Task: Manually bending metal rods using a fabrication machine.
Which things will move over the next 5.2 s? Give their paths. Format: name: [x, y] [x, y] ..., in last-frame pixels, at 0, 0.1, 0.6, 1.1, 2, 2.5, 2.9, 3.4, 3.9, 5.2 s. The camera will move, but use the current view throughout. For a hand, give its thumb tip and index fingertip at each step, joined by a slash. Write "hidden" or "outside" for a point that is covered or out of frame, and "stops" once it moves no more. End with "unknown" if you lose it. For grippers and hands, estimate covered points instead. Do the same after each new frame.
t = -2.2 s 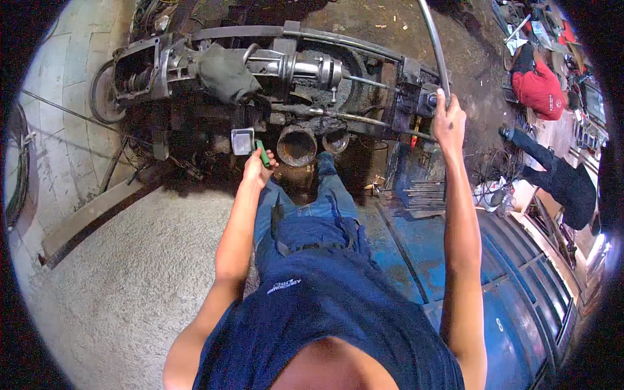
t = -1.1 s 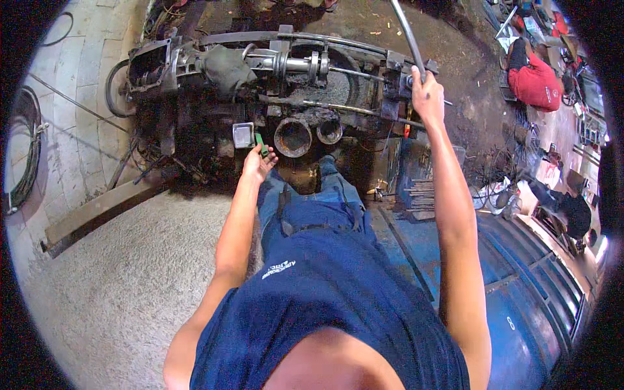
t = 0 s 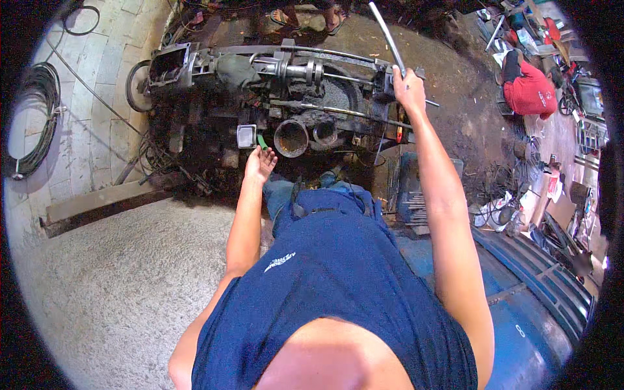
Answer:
left hand: [258, 145]/[264, 148] [258, 145]/[265, 148] [258, 145]/[264, 149] [259, 144]/[263, 148] [259, 148]/[268, 151] [259, 149]/[265, 152] [262, 144]/[268, 147] [263, 147]/[267, 149] [264, 149]/[269, 151] [232, 85]/[234, 71]
right hand: [396, 67]/[404, 77] [396, 67]/[404, 77] [395, 67]/[403, 76] [394, 67]/[402, 77] [334, 100]/[333, 73] [352, 85]/[357, 81] [385, 65]/[400, 63] stops

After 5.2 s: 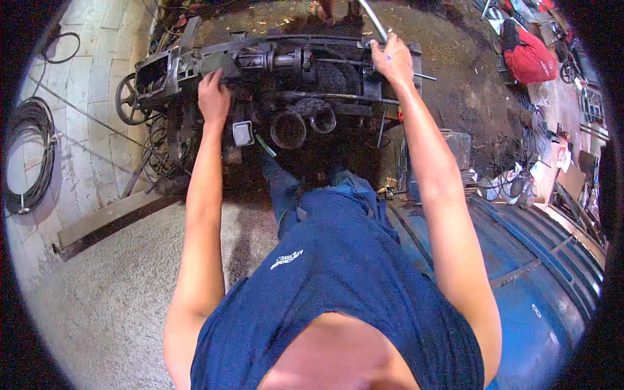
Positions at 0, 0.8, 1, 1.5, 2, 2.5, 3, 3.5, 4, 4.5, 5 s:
grey-green rag: [220, 66] [296, 57] [296, 57] [294, 62] [291, 63] [289, 63] [289, 64] [300, 60] [314, 61] [327, 60] [326, 59]
cylindrical steel die head on shaft: [303, 60] [304, 59] [304, 59] [304, 58] [303, 60] [304, 59] [301, 60] [307, 57] [317, 59] [330, 59] [333, 59]
left hand: [220, 85]/[220, 69] [297, 83]/[296, 59] [298, 74]/[291, 45] [301, 83]/[295, 37] [286, 76]/[296, 44] [283, 64]/[291, 47] [282, 64]/[285, 59] [291, 63]/[293, 59] [302, 64]/[303, 59] [313, 63]/[314, 59] [313, 66]/[315, 56]
right hand: [373, 41]/[390, 41] [373, 41]/[390, 43] [373, 42]/[390, 43] [381, 87]/[391, 82] [370, 76]/[392, 69] [364, 69]/[387, 64] [366, 74]/[382, 75] [376, 71]/[392, 67] [386, 74]/[402, 69] [401, 79]/[415, 73] [398, 77]/[412, 72]

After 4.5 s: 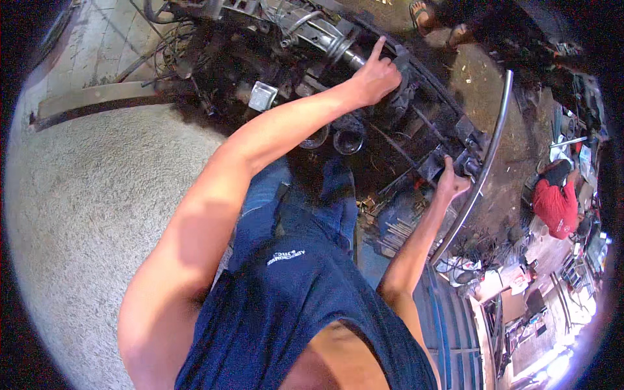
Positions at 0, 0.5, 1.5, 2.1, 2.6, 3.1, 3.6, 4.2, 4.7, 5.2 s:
green switch lever: [280, 124] [280, 124] [280, 124] [280, 124] [280, 118] [278, 112] stops
grey-green rag: [398, 86] [397, 83] [270, 14] [273, 20] [276, 16] stops
small wooden-handled brush: hidden hidden hidden hidden hidden hidden hidden [416, 170] [413, 186] [414, 117]
long steel handle bar: [488, 166] [488, 166] [488, 166] [486, 160] [486, 158] [484, 160] [475, 186] stops
left hand: [382, 82]/[387, 78] [380, 83]/[390, 75] [272, 48]/outside [262, 44]/[271, 14] [281, 114]/[289, 123] [276, 105]/[284, 111] [270, 106]/[273, 103] [270, 115]/[269, 104] [273, 111]/[274, 103] [272, 112]/[276, 104]
right hand: [447, 157]/[463, 160] [447, 154]/[462, 159] [434, 161]/[464, 164] [470, 140]/[498, 139] [475, 141]/[496, 135] [480, 145]/[494, 139] [401, 181]/[412, 175] [410, 165]/[413, 171] [405, 197]/[399, 194] [402, 131]/[414, 121]

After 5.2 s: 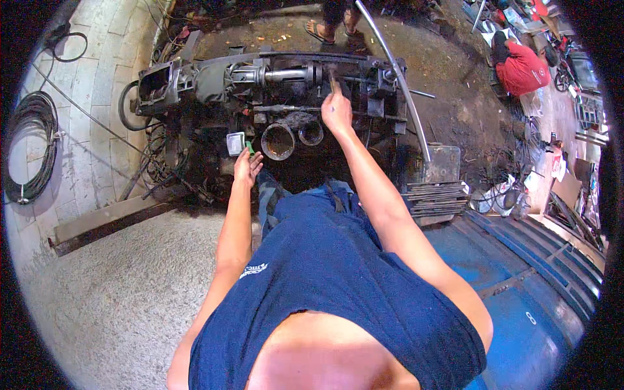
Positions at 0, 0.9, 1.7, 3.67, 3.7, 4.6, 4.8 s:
small wooden-handled brush: [332, 81] [337, 90] [341, 125] [321, 127] [321, 128] [311, 142] [311, 141]
right hand: [331, 95]/[335, 85] [334, 103]/[338, 95] [347, 137]/[348, 131] [337, 134]/[329, 134] [337, 134]/[328, 134] [320, 149]/[323, 148] [320, 148]/[319, 145]

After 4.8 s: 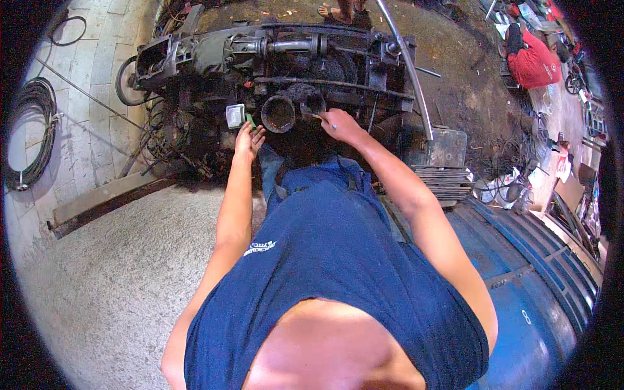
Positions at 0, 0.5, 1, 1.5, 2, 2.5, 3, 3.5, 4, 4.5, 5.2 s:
small wooden-handled brush: [314, 115] [314, 113] [318, 115] [351, 91] [348, 79] [337, 87] [341, 94] [340, 66] [337, 91] [338, 92] [343, 89]
right hand: [323, 122]/[323, 119] [322, 115]/[320, 112] [325, 118]/[325, 114] [363, 96]/[355, 96] [355, 89]/[356, 86] [339, 92]/[341, 91] [344, 98]/[345, 94] [342, 73]/[342, 69] [340, 98]/[340, 94] [340, 100]/[343, 93] [344, 96]/[347, 92]

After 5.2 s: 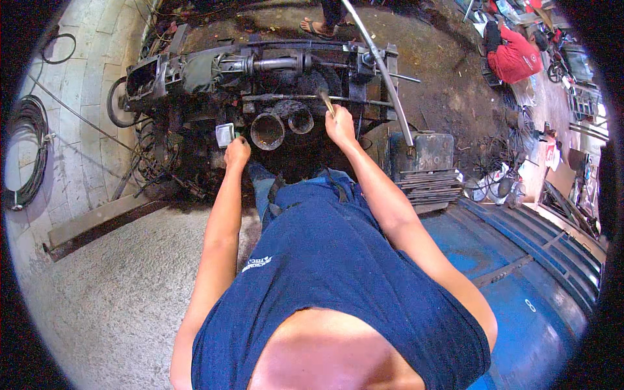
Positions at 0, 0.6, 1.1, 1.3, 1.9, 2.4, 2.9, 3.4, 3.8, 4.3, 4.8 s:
small wooden-handled brush: [328, 103] [320, 88] [327, 101] [326, 102] [326, 102] [325, 100] [324, 101] [325, 101] [325, 102] [324, 72] [321, 101]
right hand: [329, 110]/[332, 105] [321, 96]/[324, 96] [331, 111]/[332, 108] [331, 112]/[333, 109] [331, 111]/[332, 110] [330, 109]/[330, 108] [329, 111]/[330, 110] [330, 112]/[330, 110] [330, 112]/[330, 109] [326, 83]/[326, 82] [325, 114]/[328, 110]

